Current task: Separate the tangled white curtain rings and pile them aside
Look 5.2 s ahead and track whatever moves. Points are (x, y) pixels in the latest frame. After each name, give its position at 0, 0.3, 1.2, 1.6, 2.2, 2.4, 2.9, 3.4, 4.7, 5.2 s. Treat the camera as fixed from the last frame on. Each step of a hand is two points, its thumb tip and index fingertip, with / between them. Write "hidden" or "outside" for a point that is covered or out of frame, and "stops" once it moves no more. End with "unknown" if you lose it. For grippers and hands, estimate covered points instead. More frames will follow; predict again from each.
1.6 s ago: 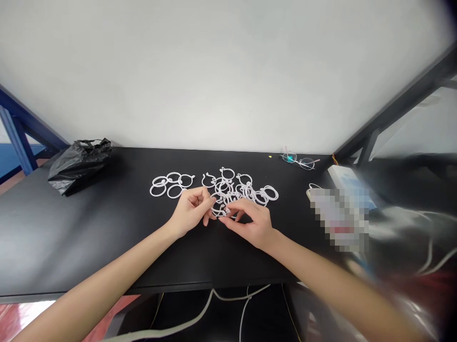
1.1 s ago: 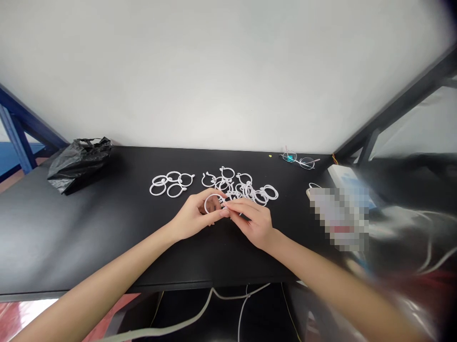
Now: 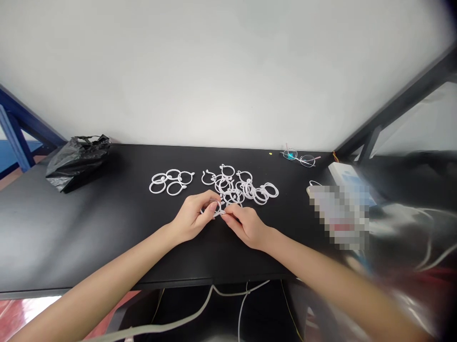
white curtain ring: (211, 208) (212, 207) (174, 187) stops
white curtain ring: (228, 171) (228, 171) (228, 171) (228, 171) (228, 171) (230, 166) (210, 193) (220, 192) (209, 198) (203, 208)
left hand: (218, 202)/(219, 208) (218, 201)/(219, 208) (183, 180)/(172, 174) (196, 182)/(197, 181) (206, 195)/(208, 197) (208, 194)/(211, 195) (218, 193)/(224, 200) (219, 199)/(226, 204) (218, 209)/(222, 193) (216, 200)/(212, 209)
right hand: (225, 216)/(226, 223) (224, 217)/(225, 223) (231, 206)/(227, 206) (244, 183)/(242, 186) (233, 174)/(228, 178) (231, 171)/(228, 175) (221, 206)/(217, 212) (223, 206)/(225, 191) (222, 207)/(223, 214) (215, 216)/(217, 221)

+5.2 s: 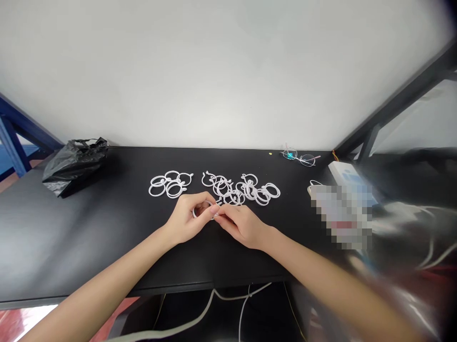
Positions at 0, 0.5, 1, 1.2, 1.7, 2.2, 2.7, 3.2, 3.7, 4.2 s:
white curtain ring: (204, 211) (205, 215) (211, 210) (188, 188) (170, 177) stops
white curtain ring: (208, 180) (208, 180) (208, 180) (208, 180) (208, 180) (208, 180) (215, 187) (214, 188) (216, 185) (216, 193)
left hand: (217, 203)/(213, 212) (204, 194)/(211, 216) (224, 211)/(219, 208) (202, 188)/(196, 183) (183, 176)/(176, 172) (202, 187)/(204, 176) (206, 195)/(213, 197) (211, 196)/(212, 200) (212, 194)/(213, 195) (210, 190)/(212, 198)
right hand: (217, 218)/(219, 223) (215, 222)/(224, 232) (224, 209)/(229, 218) (227, 206)/(227, 213) (228, 205)/(226, 209) (224, 209)/(222, 211) (222, 213)/(220, 216) (221, 213)/(220, 216) (222, 213)/(220, 217) (228, 202)/(225, 194)

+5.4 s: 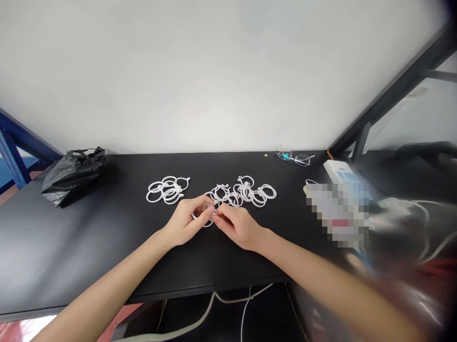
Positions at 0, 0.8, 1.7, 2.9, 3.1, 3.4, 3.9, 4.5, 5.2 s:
white curtain ring: (204, 215) (178, 191) (154, 183) (159, 183) stops
white curtain ring: hidden (207, 200) (207, 200) (209, 197) (211, 199) (210, 202) (209, 203) (146, 187) (153, 192)
left hand: (213, 208)/(212, 214) (195, 190)/(189, 191) (164, 175)/(157, 180) (210, 206)/(209, 190) (212, 208)/(213, 188) (212, 210)/(215, 193) (213, 211)/(214, 197) (152, 192)/(147, 183) (160, 191)/(153, 180)
right hand: (214, 218)/(221, 225) (220, 212)/(224, 217) (223, 210)/(222, 214) (222, 203)/(221, 194) (222, 202)/(218, 200) (222, 202)/(218, 203) stops

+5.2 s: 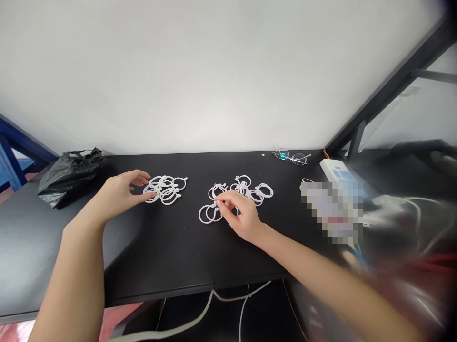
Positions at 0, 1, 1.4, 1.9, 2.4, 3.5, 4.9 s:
white curtain ring: (219, 192) (220, 192) (221, 191) (217, 185) (209, 195) (211, 198) (205, 203)
left hand: (158, 191)/(150, 181) (211, 211)/(219, 202) (212, 213)/(221, 200) (212, 213)/(219, 201) (211, 202)/(214, 203) (211, 205)/(211, 192) (209, 207)/(211, 201)
right hand: (221, 203)/(215, 204) (222, 197)/(221, 196) (222, 198)/(219, 200) (226, 194)/(221, 192) (216, 205)/(212, 209) (223, 198)/(219, 198) (220, 205)/(224, 215)

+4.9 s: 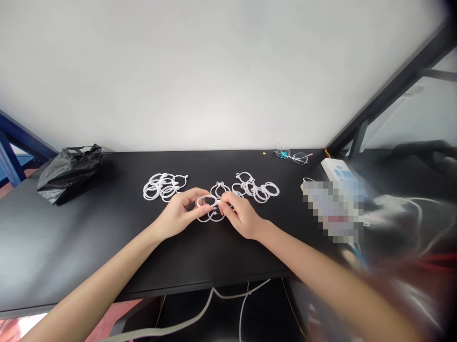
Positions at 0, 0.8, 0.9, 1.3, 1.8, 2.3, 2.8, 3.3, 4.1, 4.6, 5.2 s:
white curtain ring: (206, 201) (167, 178) (165, 178) (163, 176) stops
white curtain ring: (221, 191) (221, 191) (221, 191) (221, 191) (221, 191) (221, 191) (221, 192) (223, 190) (231, 177) (211, 192) (213, 200)
left hand: (210, 205)/(212, 199) (183, 184)/(178, 174) (182, 184)/(178, 174) (179, 184)/(175, 173) (188, 185)/(185, 173) (213, 209)/(215, 198) (213, 208)/(216, 193) (212, 206)/(213, 191) (211, 205)/(213, 193) (210, 199)/(217, 193) (214, 209)/(218, 195)
right hand: (221, 204)/(226, 213) (225, 199)/(228, 205) (225, 199)/(227, 204) (224, 200)/(225, 204) (225, 195)/(225, 201) (219, 202)/(217, 205) (218, 201)/(216, 207) (227, 190)/(224, 191) (233, 185)/(229, 185) (216, 209)/(213, 214) (219, 202)/(215, 194)

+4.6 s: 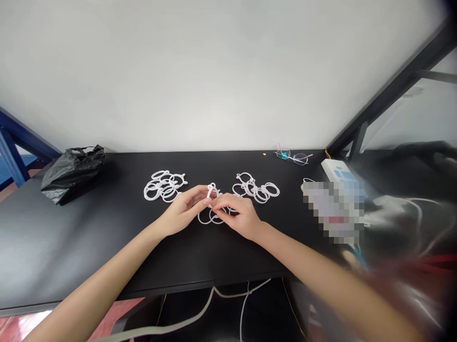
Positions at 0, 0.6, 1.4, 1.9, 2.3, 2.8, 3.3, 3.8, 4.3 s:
white curtain ring: (211, 192) (213, 200) (213, 201) (213, 201) (172, 181) (161, 181) hidden hidden hidden
left hand: (210, 199)/(217, 193) (215, 209)/(219, 195) (215, 210)/(220, 195) (214, 206)/(219, 194) (184, 182)/(186, 169) (170, 180)/(169, 172) (191, 188)/(194, 181) (205, 203)/(211, 201) (200, 208)/(205, 206)
right hand: (216, 209)/(213, 214) (219, 202)/(215, 194) (220, 200)/(216, 201) (219, 200)/(217, 194) (220, 200)/(220, 195) (223, 198)/(221, 200) stops

